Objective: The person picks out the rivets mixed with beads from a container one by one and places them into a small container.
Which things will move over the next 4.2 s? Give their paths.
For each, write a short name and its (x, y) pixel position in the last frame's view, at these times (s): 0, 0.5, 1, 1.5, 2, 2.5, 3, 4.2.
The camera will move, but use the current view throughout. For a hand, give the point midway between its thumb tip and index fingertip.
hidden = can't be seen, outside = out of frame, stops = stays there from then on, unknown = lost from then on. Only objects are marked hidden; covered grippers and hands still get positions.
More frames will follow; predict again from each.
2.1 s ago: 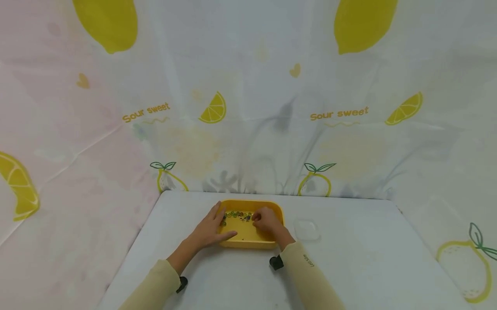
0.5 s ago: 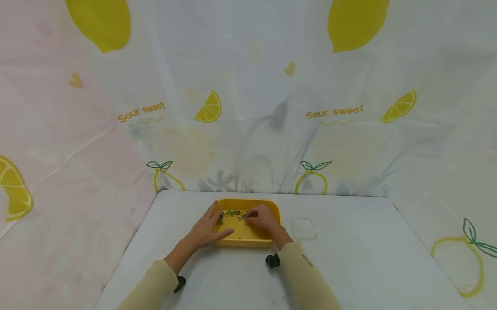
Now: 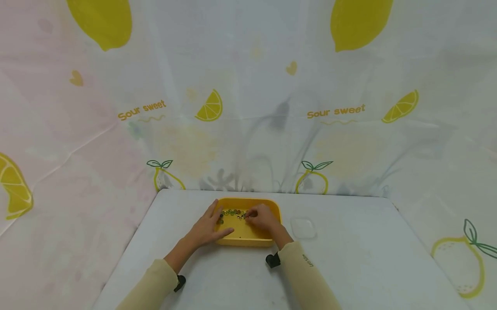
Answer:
small metal rivet: hidden hidden (244, 219) (246, 215) (261, 205) (283, 203) (298, 206) (302, 212)
right hand: (241, 220) (241, 221) (239, 220) (240, 215) (257, 206) (279, 205) (295, 207) (299, 213)

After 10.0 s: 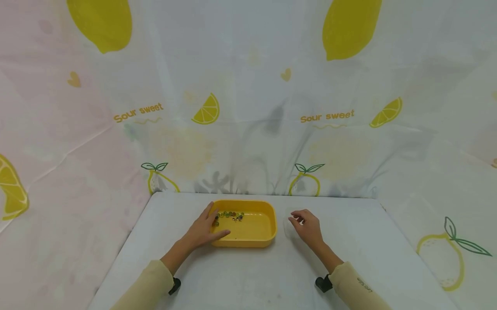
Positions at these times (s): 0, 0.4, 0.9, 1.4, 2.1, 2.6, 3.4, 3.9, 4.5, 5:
right hand: (286, 218) (286, 218) (289, 214) (292, 210) (283, 211) (270, 211) (252, 214) (247, 214) (243, 217) (240, 217)

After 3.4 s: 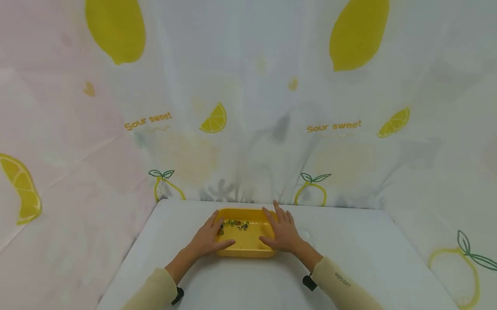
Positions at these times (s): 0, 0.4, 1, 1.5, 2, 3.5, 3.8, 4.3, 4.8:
right hand: (257, 222) (253, 222) (249, 225) (246, 225) (242, 226) (235, 231) (237, 232) stops

